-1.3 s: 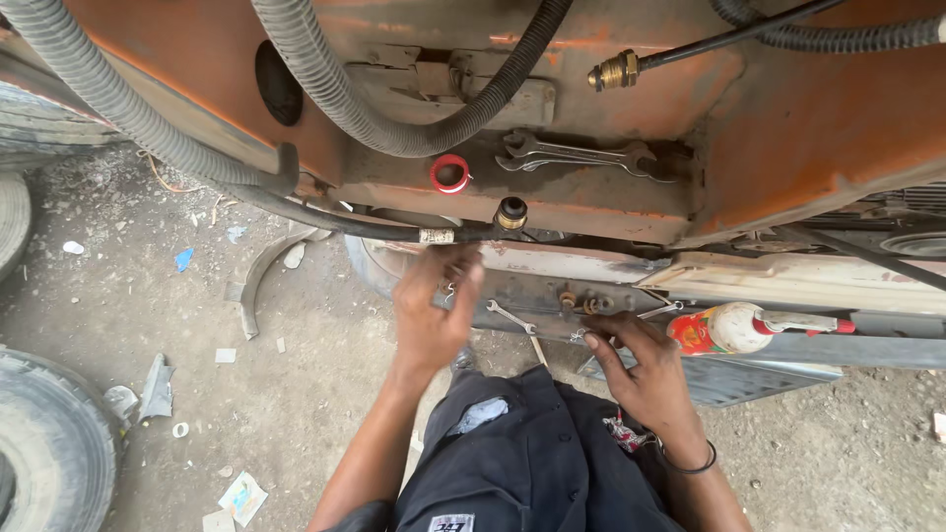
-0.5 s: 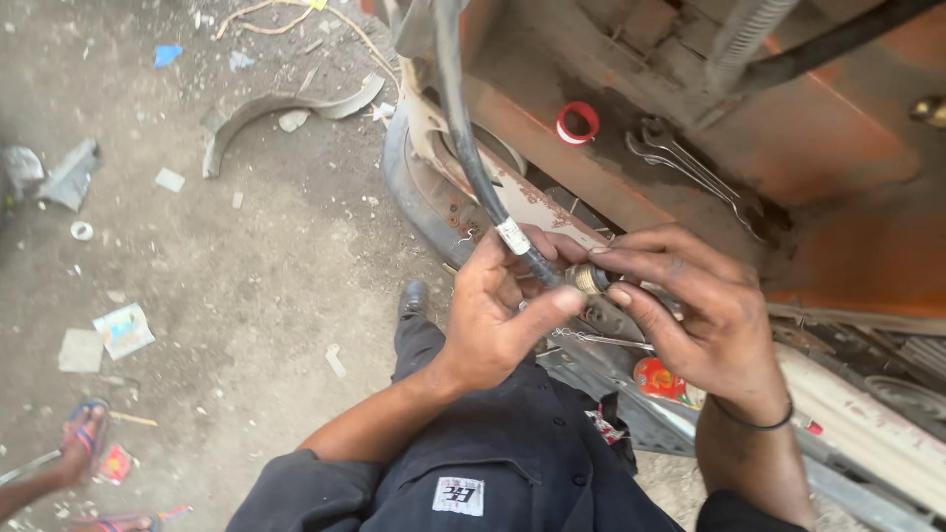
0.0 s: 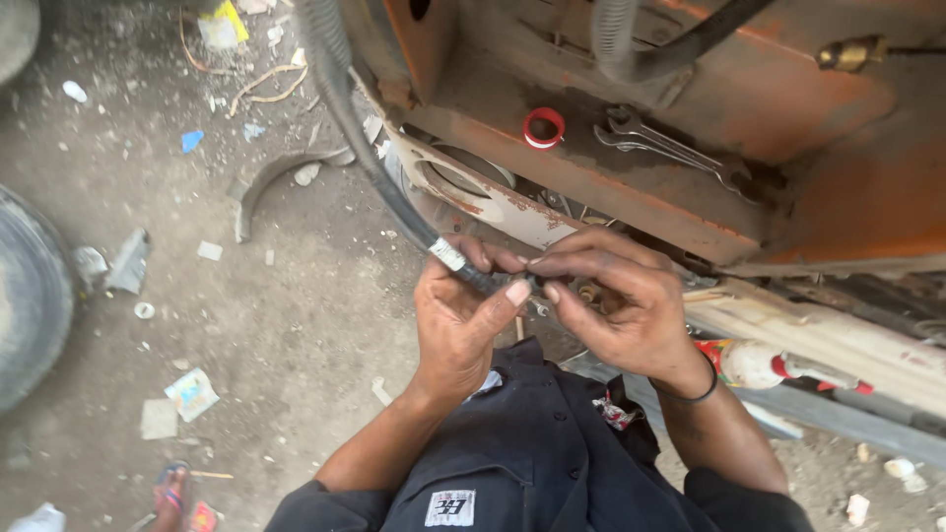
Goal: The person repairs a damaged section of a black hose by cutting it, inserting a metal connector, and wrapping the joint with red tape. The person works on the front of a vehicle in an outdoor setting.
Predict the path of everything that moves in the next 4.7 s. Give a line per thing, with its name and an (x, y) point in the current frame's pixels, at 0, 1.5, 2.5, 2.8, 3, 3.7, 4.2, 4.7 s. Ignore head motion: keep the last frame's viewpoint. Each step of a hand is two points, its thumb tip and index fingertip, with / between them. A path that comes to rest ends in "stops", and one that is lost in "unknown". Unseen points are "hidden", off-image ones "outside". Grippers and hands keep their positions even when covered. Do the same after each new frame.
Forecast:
black hose with white label: (429, 239) (490, 238) (502, 253) (498, 254) (491, 255) (474, 250) (482, 248) (469, 221)
brass fitting nut: (529, 282) hidden (597, 273) hidden hidden hidden hidden (573, 257)
left hand: (518, 291)/(483, 260) (573, 279)/(573, 260) (586, 286)/(587, 268) (583, 283)/(584, 265) (582, 283)/(582, 263) (566, 289)/(575, 277) (571, 291)/(581, 280) (545, 263)/(559, 242)
right hand: (552, 290)/(541, 267) (603, 288)/(602, 252) (603, 288)/(610, 268) (596, 290)/(605, 258) (594, 285)/(603, 257) (588, 293)/(596, 270) (602, 273)/(593, 259) (694, 170)/(693, 158)

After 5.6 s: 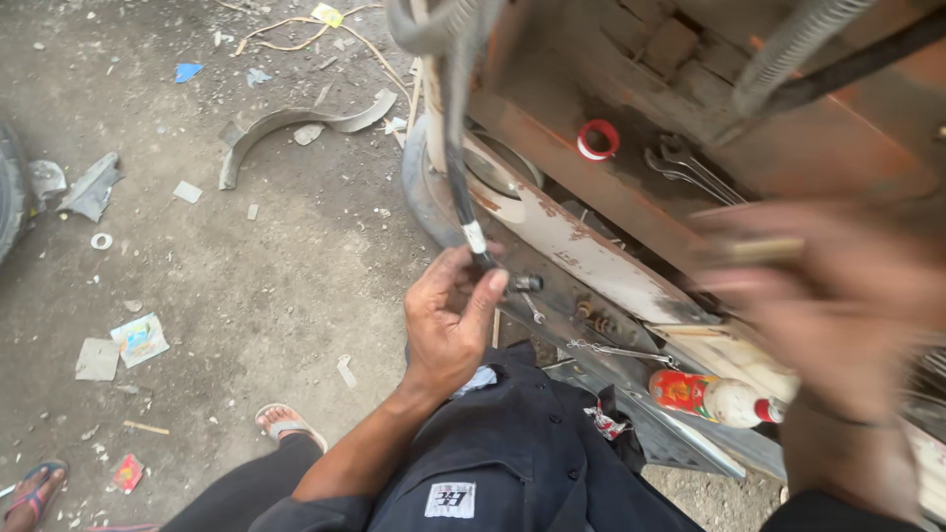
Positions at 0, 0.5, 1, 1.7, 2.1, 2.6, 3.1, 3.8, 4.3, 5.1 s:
black hose with white label: (464, 210) (495, 229) (501, 230) (534, 244) (551, 280) (544, 268) (534, 269) (519, 251) stops
brass fitting nut: (766, 250) (728, 224) (706, 204) stops
red and white patterned rag: (606, 423) (606, 423) (606, 423) (612, 428) (635, 351) (572, 357) (563, 359) (578, 450) (554, 438) (526, 424)
left hand: (506, 272)/(503, 248) (537, 287)/(533, 264) (557, 295)/(553, 271) (588, 303)/(587, 282) (589, 336)/(593, 313) (556, 327)/(561, 303) (552, 332)/(559, 308) (554, 308)/(556, 283) (559, 309)/(563, 283) (561, 315)/(569, 294)
right hand: (701, 266)/(709, 230) (698, 229)/(729, 210) (681, 213)/(709, 195) (632, 434)/(629, 426) (658, 347)/(680, 346) (592, 354)/(588, 328) (578, 343)/(582, 336) (636, 531)/(609, 530) (523, 491)/(521, 478) (576, 335)/(579, 324)

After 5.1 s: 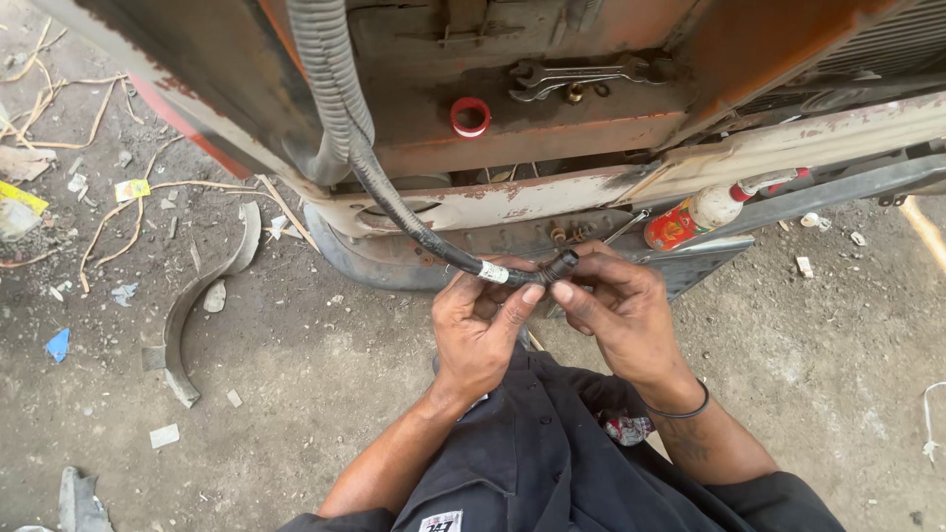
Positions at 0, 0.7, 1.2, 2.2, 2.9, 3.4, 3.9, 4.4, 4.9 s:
black hose with white label: (461, 260) (457, 231) (415, 231) (436, 232) (430, 217) (433, 224) (435, 225) (479, 226) (473, 231)
left hand: (536, 291)/(527, 267) (516, 271)/(506, 255) (502, 264)/(489, 244) (523, 261)/(511, 241) (515, 255)/(501, 232) (515, 259)/(501, 238) (515, 260)/(501, 245) (570, 257)/(564, 213) (567, 269)/(587, 223)
right hand: (561, 292)/(555, 279) (591, 298)/(583, 291) (455, 263)/(455, 260) (431, 241)/(429, 230) (440, 221)/(444, 219) (436, 224)/(437, 227) (441, 225)/(446, 223) (613, 211)/(613, 195) (612, 241)/(604, 227)

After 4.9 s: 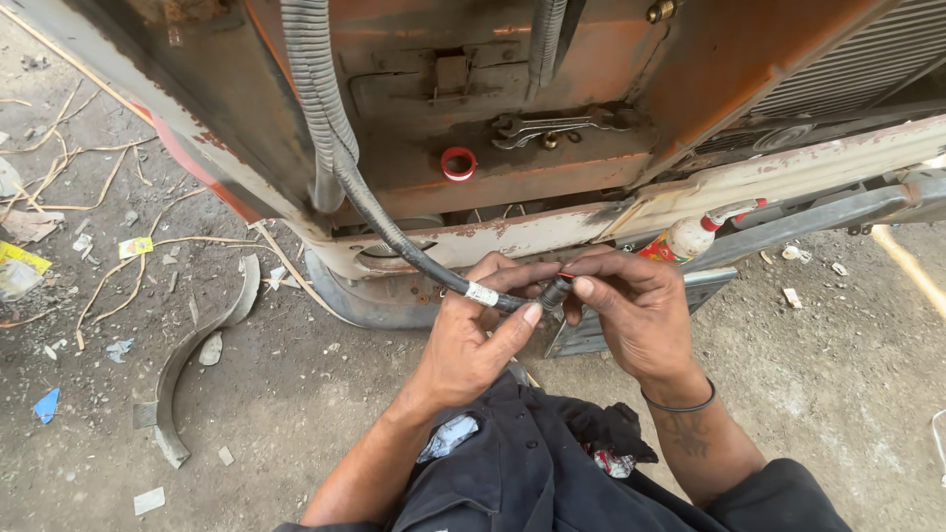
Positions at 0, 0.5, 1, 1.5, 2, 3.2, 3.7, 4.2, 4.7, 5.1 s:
black hose with white label: (451, 281) (457, 290) (459, 291) (456, 296) (461, 298) (490, 274) (496, 281) (486, 284) (466, 277) (465, 271)
small red O-ring: (565, 276) (574, 283) (574, 282) (565, 275) hidden (576, 263) (588, 272) hidden hidden hidden
left hand: (538, 313)/(555, 269) (561, 318)/(560, 284) (564, 308)/(559, 280) (558, 304)/(551, 276) (557, 299)/(551, 277) (571, 283)/(567, 263) (580, 292)/(577, 274) (577, 294)/(570, 273) (560, 280)/(555, 254) (560, 277)/(560, 258)
right hand: (582, 285)/(573, 273) (592, 298)/(589, 285) (588, 295)/(593, 287) (582, 293)/(588, 279) (574, 290)/(574, 273) (590, 273)/(600, 265) (603, 288)/(605, 277) (593, 303)/(593, 292) (581, 293)/(586, 271) (572, 295)/(581, 277)

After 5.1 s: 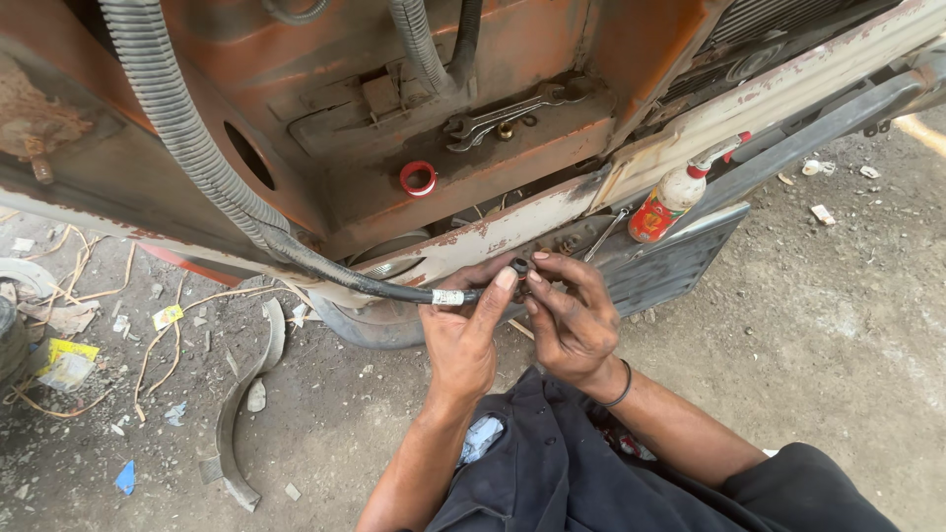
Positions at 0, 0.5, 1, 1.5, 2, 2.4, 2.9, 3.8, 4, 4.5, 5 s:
black hose with white label: (415, 296) (425, 294) (417, 297) (430, 293) (427, 292) (441, 300) (436, 301) (439, 302) (436, 303) (440, 302) (441, 292)
left hand: (507, 282)/(507, 262) (506, 273)/(508, 262) (502, 270)/(511, 258) (517, 272)/(518, 252) (516, 274)/(513, 255) (531, 298)/(526, 289) (529, 300)/(525, 285) (538, 292)/(535, 276) (532, 294)/(530, 278) (538, 302)/(535, 287) (535, 296)/(532, 276)
right hand: (527, 295)/(527, 277) (513, 294)/(529, 274) (512, 300)/(529, 277) (523, 287)/(547, 249) (545, 277)/(543, 255) (563, 288)/(540, 272) (561, 270)/(535, 264) (564, 259)/(543, 260) (561, 262)/(535, 262) (576, 266)/(542, 265) (566, 260)/(540, 257)

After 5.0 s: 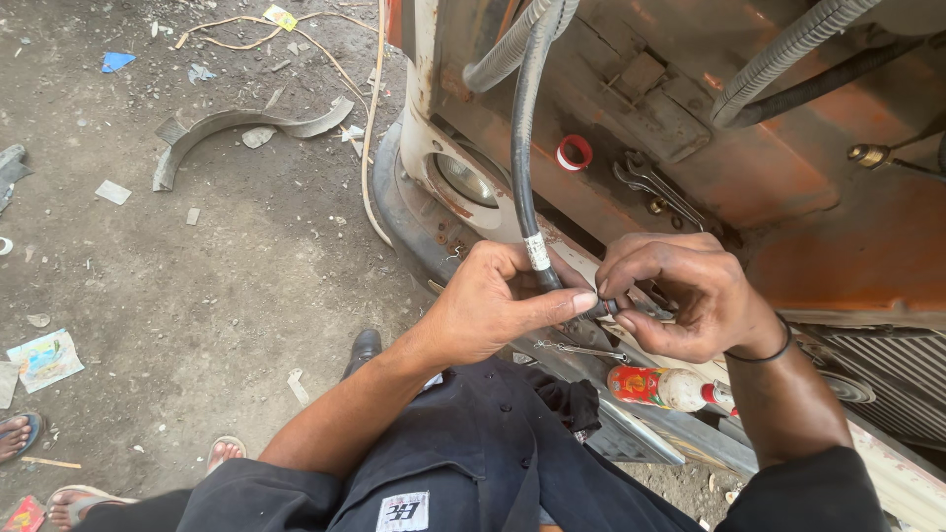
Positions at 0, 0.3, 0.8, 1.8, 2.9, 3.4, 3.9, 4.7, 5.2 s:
black hose with white label: (528, 220) (527, 223) (528, 224) (535, 208) (535, 184) (535, 156) (536, 158) (539, 156) (553, 147)
left hand: (581, 303)/(591, 292) (587, 306)/(595, 295) (590, 310)/(597, 301) (548, 276)/(524, 222) (579, 310)/(592, 289) (579, 286)/(592, 265) (584, 286)/(603, 266) (586, 279)/(620, 258) (616, 292)/(647, 268)
right hand: (623, 314)/(614, 288) (627, 309)/(622, 285) (633, 313)/(626, 291) (622, 296)/(622, 275) (616, 300)/(619, 272) (622, 286)/(625, 269) (603, 300)/(601, 250) (605, 291)/(590, 252) (622, 284)/(608, 253)

